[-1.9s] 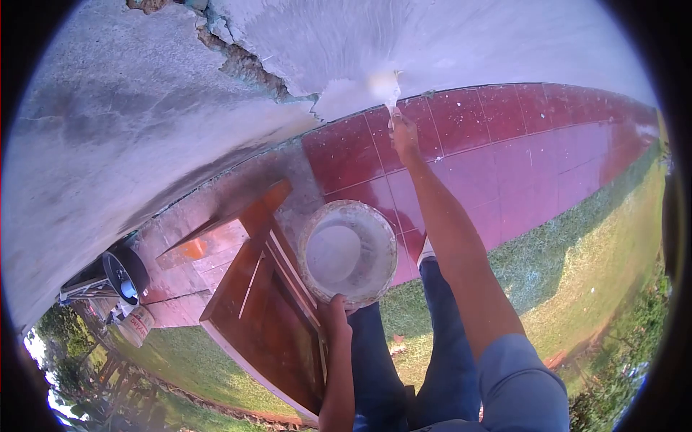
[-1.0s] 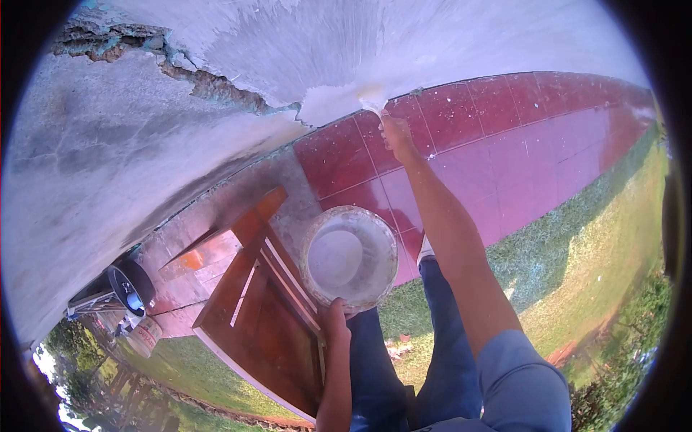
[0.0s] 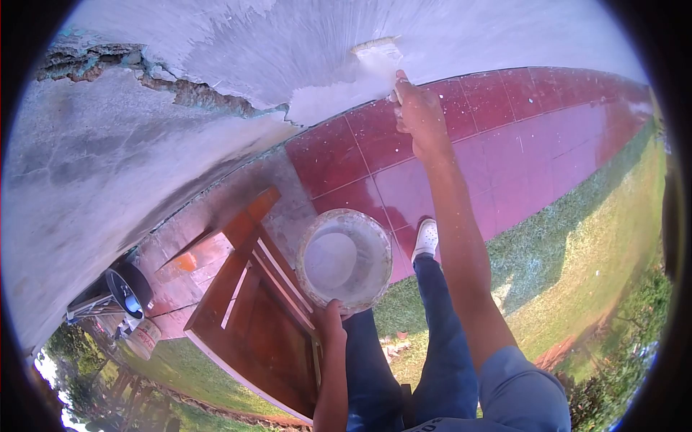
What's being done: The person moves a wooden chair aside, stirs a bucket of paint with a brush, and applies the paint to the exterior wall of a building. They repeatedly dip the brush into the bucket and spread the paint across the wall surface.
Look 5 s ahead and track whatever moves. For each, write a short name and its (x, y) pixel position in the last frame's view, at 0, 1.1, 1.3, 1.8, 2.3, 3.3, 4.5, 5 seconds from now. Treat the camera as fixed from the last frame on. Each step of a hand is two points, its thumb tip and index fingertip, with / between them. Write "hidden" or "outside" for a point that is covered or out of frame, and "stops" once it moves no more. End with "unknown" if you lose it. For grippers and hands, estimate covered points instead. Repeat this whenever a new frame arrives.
white paint bucket: (344, 260) (350, 259) (350, 256) (351, 257) (354, 252) (362, 242) (401, 205) (419, 209)
wide paintbrush: (382, 62) (401, 31) (386, 87) (458, 34) (419, 61) (471, 56) (468, 218) (452, 216)
left hand: (339, 301)/(329, 293) (345, 301)/(335, 294) (346, 299)/(336, 292) (346, 299)/(329, 289) (351, 297)/(334, 286) (355, 287)/(339, 278) (397, 265)/(381, 244) (405, 261)/(387, 240)
right hand: (400, 77)/(392, 103) (411, 61)/(401, 86) (394, 98)/(394, 117) (453, 56)/(445, 86) (426, 75)/(425, 100) (480, 77)/(471, 104) (483, 239)/(487, 228) (466, 229)/(467, 220)

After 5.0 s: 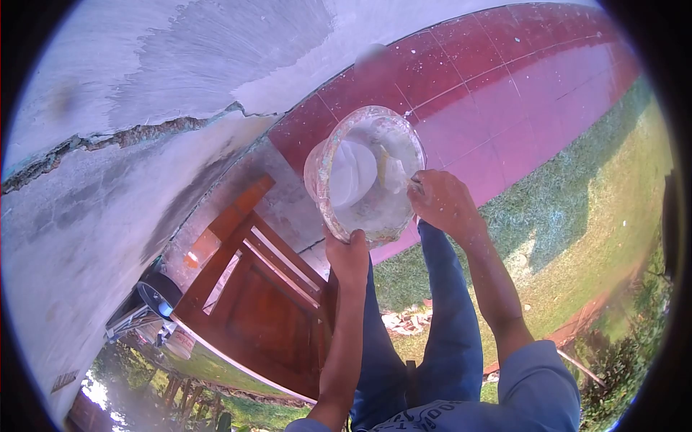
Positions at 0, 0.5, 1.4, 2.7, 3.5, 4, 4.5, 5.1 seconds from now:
white paint bucket: (365, 175) (368, 182) (359, 186) (361, 195) (361, 195) (361, 194) (353, 196) (349, 199)
wide paintbrush: (396, 176) (370, 174) (352, 198) (354, 196) (350, 193) (339, 204) (354, 204) (352, 186)
left hand: (355, 231)/(337, 212) (357, 235)/(339, 217) (354, 238)/(333, 220) (356, 243)/(336, 228) (355, 244)/(336, 229) (355, 244)/(337, 229) (347, 244)/(328, 229) (345, 245)/(324, 233)
right hand: (413, 189)/(418, 178) (379, 187)/(387, 184) (376, 208)/(379, 205) (371, 206)/(377, 203) (371, 201)/(372, 196) (360, 210)/(360, 206) (369, 212)/(370, 206) (367, 198)/(372, 197)

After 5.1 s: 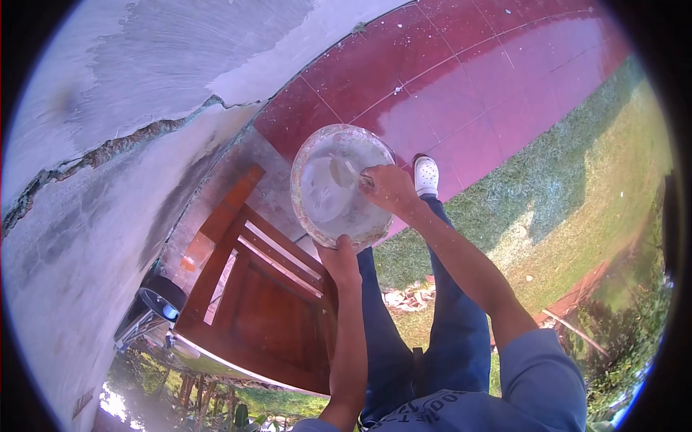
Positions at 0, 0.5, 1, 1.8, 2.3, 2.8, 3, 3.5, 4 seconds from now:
white paint bucket: (344, 187) (352, 187) (356, 185) (328, 165) (320, 175) (328, 186) (326, 186) (328, 188) (330, 192)
wide paintbrush: (346, 174) (324, 202) (329, 185) (360, 136) outside (336, 28) outside outside outside
left hand: (343, 237)/(321, 225) (346, 239)/(327, 225) (348, 237)/(330, 222) (329, 213)/(310, 199) (323, 222)/(303, 210) (327, 232)/(309, 220) (326, 233)/(310, 220) (328, 234)/(312, 222) (328, 239)/(312, 228)
right hand: (363, 186)/(368, 183) (339, 214)/(343, 211) (344, 193)/(344, 189) (389, 147)/(385, 145) outside (351, 35)/(347, 39) (353, 11)/(351, 23) outside outside

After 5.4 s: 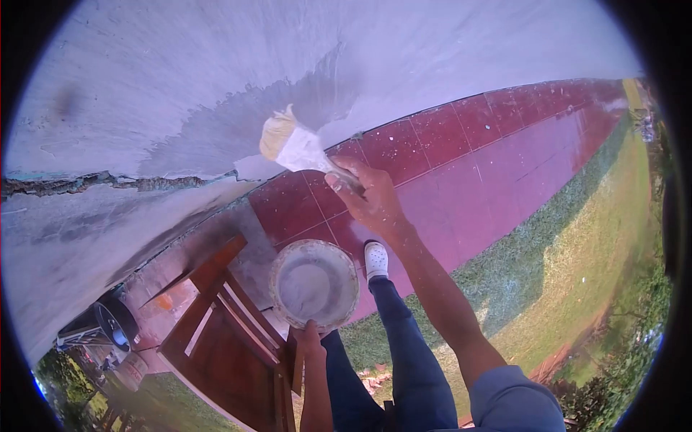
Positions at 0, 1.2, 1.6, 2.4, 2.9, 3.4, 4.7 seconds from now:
white paint bucket: (314, 285) (320, 289) (312, 293) (356, 274) (357, 270) (359, 268) (325, 293)
wide paintbrush: (299, 150) (342, 83) (171, 165) (504, 50) (445, 49) (536, 52) (188, 202)
left hand: (313, 322)/(296, 311) (317, 328)/(301, 317) (312, 326)/(296, 315) (354, 315)/(332, 303) (359, 312)/(334, 301) (359, 310)/(336, 297) (326, 338)/(308, 328)
right hand: (334, 177)/(330, 161) (324, 127)/(344, 107) (216, 193)/(203, 162) (491, 71)/(501, 64) (471, 75)/(466, 54) (526, 65)/(532, 63) (231, 224)/(229, 189)

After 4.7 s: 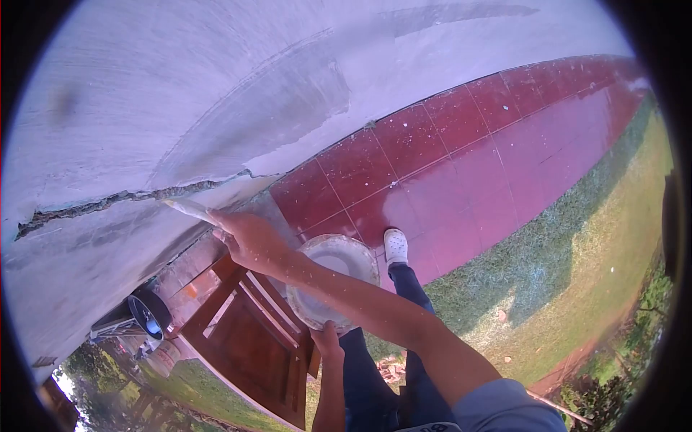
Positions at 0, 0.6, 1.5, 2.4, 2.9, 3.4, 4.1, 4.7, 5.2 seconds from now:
white paint bucket: (333, 281) (310, 293) (289, 298) (294, 296) (304, 282) (309, 281) (312, 274) (322, 271) (323, 273)
wide paintbrush: (190, 210) (274, 104) (310, 163) (335, 146) (345, 89) (356, 93) (365, 114) (366, 100) (396, 69)
left hand: (331, 324)/(317, 314) (307, 331)/(296, 321) (286, 335)/(279, 325) (292, 334)/(283, 323) (301, 322)/(290, 310) (307, 319)/(295, 308) (311, 314)/(298, 302) (319, 312)/(306, 299) (320, 314)/(307, 301)
right hand: (227, 225)/(223, 196) (291, 152)/(286, 143) (315, 168)/(313, 178) (341, 148)/(339, 161) (357, 112)/(350, 130) (372, 112)/(368, 137) (373, 120)/(373, 138) (372, 115)/(370, 132) (401, 93)/(394, 119)

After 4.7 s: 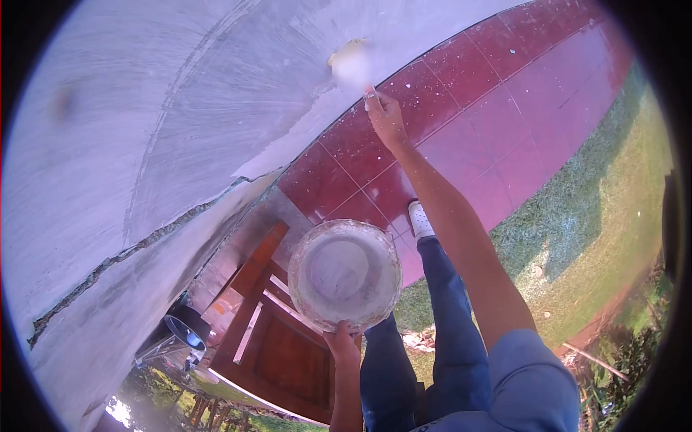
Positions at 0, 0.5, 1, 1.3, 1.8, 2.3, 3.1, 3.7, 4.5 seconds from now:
white paint bucket: (344, 275) (346, 277) (344, 281) (342, 282) (343, 282) (344, 280) (352, 246) (370, 219) (375, 224)
wide paintbrush: (354, 69) (378, 18) (365, 68) (343, 28) (367, 61) (380, 79) (377, 94) (391, 217) (392, 237)
left hand: (348, 322)/(332, 308) (349, 324)/(334, 310) (348, 326)/(333, 313) (346, 326)/(330, 314) (348, 327)/(332, 313) (348, 326)/(332, 313) (349, 297)/(333, 281) (362, 272)/(345, 256) (370, 276)/(350, 257)
right hand: (365, 86)/(368, 106) (394, 52)/(392, 91) (381, 87)/(384, 114) (370, 57)/(362, 95) (386, 76)/(389, 105) (390, 86)/(391, 107) (396, 101)/(395, 117) (410, 224)/(415, 217) (415, 254)/(417, 244)

